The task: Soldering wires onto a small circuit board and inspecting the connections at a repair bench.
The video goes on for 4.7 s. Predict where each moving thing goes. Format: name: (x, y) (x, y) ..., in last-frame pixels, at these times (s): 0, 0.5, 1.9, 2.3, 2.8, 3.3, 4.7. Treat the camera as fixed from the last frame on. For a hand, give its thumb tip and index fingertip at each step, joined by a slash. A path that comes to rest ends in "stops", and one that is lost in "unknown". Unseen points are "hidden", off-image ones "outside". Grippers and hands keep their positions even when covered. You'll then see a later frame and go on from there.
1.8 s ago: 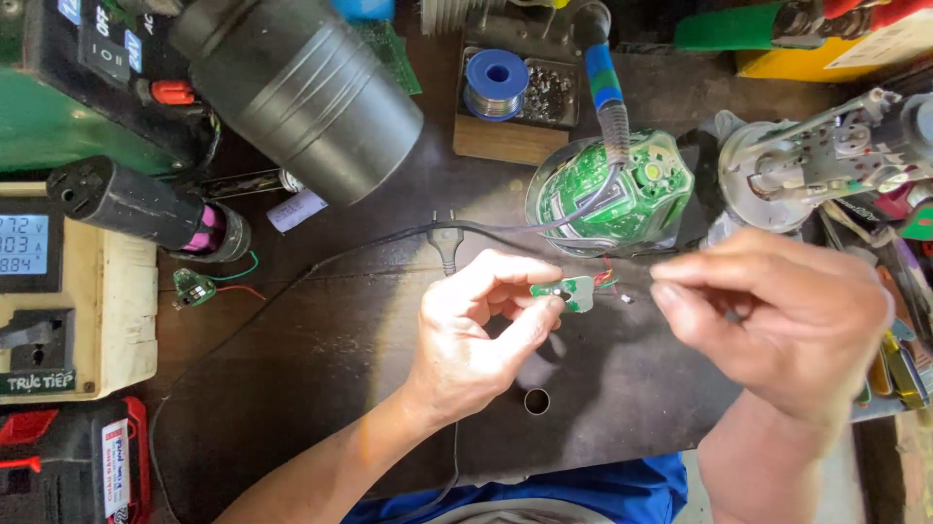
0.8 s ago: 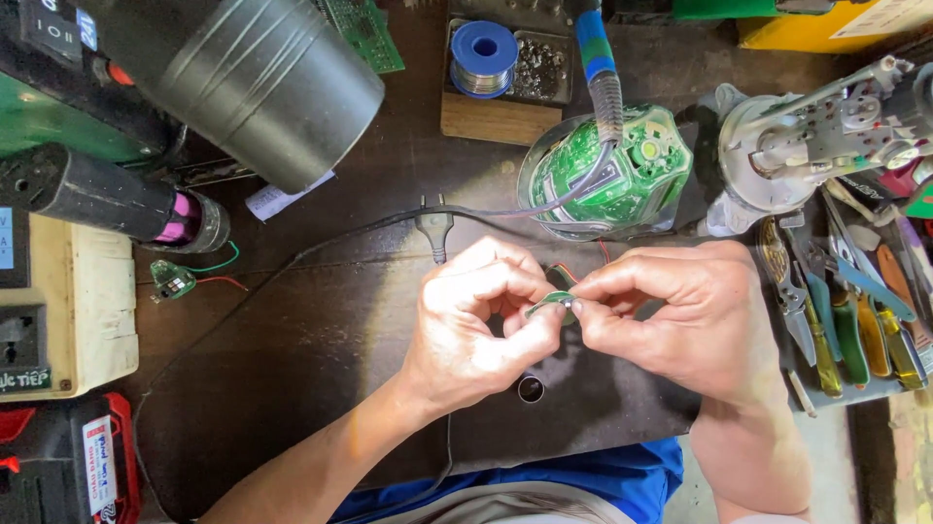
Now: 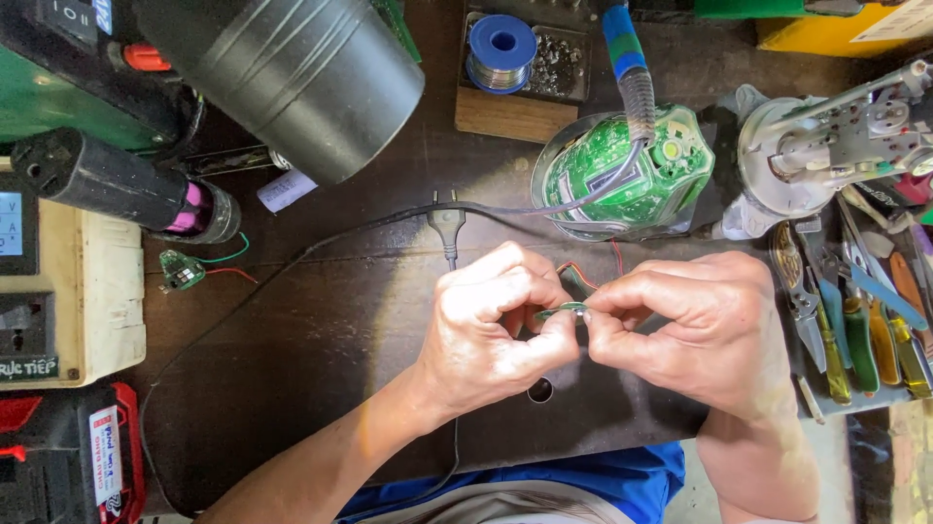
small green circuit board with wires: (564, 310) (565, 310) (558, 295) (560, 308) (555, 307) (557, 299) (575, 284)
left hand: (566, 310)/(560, 316) (561, 311)/(562, 314) (553, 298)/(547, 301) (554, 310)/(547, 315) (551, 309)/(546, 313) (558, 306)/(549, 310) (570, 300)/(561, 298)
right hand: (596, 302)/(597, 320) (600, 305)/(595, 322) (590, 292)/(589, 299) (581, 303)/(592, 315) (582, 306)/(588, 315) (586, 302)/(587, 307) (582, 292)/(590, 283)

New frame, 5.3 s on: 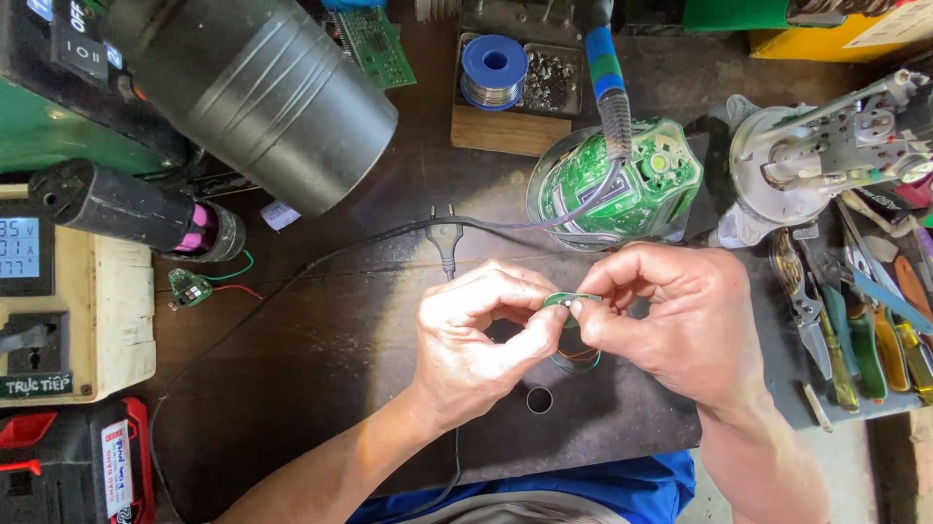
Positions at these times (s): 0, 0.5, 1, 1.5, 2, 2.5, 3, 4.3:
left hand: (559, 311)/(558, 314) (561, 312)/(561, 314) (558, 305)/(546, 303) (562, 312)/(556, 287) (567, 317)/(562, 296) (565, 317)/(558, 301) (568, 319)/(558, 302) (560, 307)/(550, 272)
right hand: (581, 305)/(583, 305) (586, 309)/(585, 310) (588, 297)/(578, 279) (598, 300)/(589, 277) (579, 297)/(585, 284) (581, 299)/(585, 288) (582, 301)/(584, 293) (596, 295)/(584, 269)

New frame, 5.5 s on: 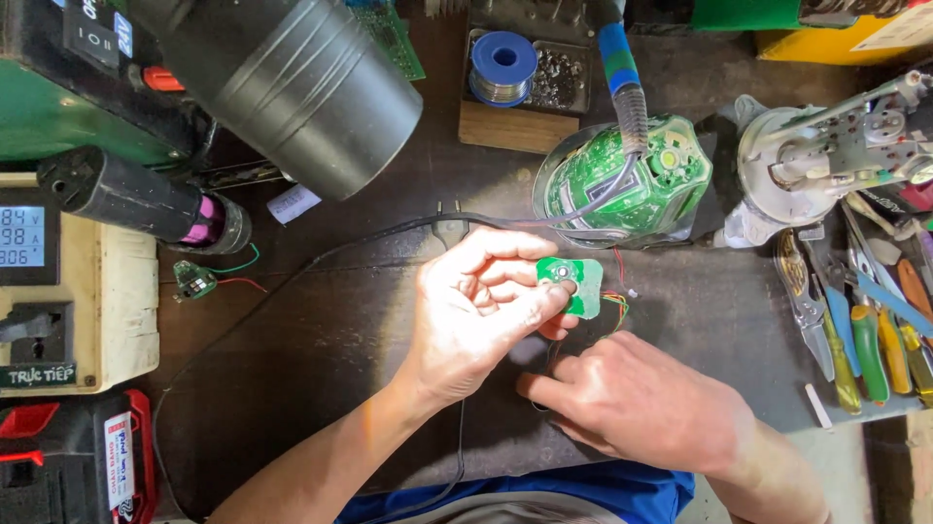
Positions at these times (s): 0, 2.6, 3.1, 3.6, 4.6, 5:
small green circuit board with wires: (570, 287) hidden (628, 379) (606, 322) (604, 320) (618, 329)

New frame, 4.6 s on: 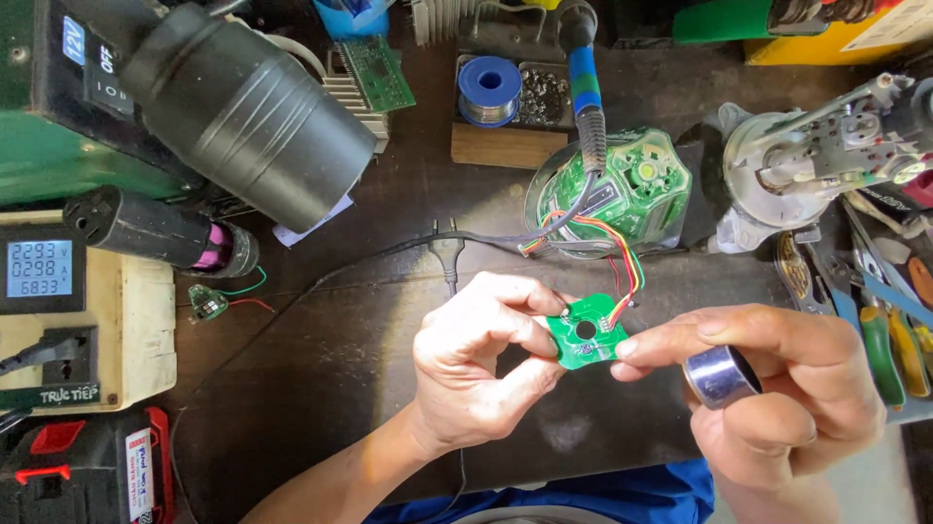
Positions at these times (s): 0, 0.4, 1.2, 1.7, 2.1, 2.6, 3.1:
small cylindrical magnifying loupe: (720, 377) (736, 376) (726, 390) (718, 382) (718, 382) (722, 360) (729, 355)
left hand: (564, 348)/(552, 354) (558, 365)/(543, 344) (557, 344)/(562, 301) (553, 336)/(562, 297) (555, 336)/(558, 302) (551, 343)/(551, 313) (553, 349)/(554, 315)
right hand: (763, 411)/(702, 322) (808, 407)/(716, 317) (807, 392)/(701, 341) (788, 424)/(703, 331) (795, 406)/(686, 329) (782, 381)/(663, 322) (799, 371)/(697, 313)

